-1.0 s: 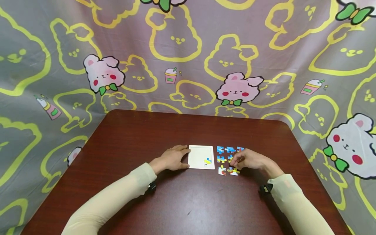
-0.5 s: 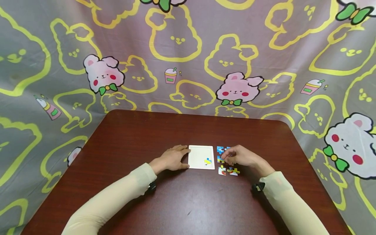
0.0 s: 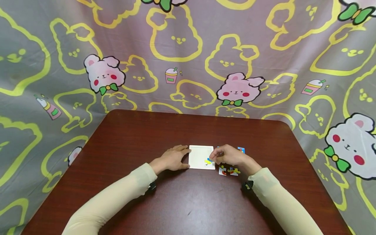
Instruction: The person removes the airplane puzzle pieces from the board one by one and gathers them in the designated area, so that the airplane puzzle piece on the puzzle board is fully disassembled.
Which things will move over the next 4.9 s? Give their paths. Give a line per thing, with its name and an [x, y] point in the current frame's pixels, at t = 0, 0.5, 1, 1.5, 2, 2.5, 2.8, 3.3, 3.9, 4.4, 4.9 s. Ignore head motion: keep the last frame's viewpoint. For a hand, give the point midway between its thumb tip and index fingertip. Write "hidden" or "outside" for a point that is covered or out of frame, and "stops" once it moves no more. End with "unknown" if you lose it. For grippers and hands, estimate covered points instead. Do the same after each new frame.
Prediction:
yellow, blue and white puzzle piece: [209, 162] [209, 162] [209, 162] [209, 162] [208, 162] [209, 162] [214, 161] [224, 162] [237, 166] [243, 168] [244, 170]
right hand: [213, 161] [211, 162] [209, 160] [209, 160] [209, 161] [210, 160] [215, 159] [225, 159] [238, 163] [244, 165] [245, 167]

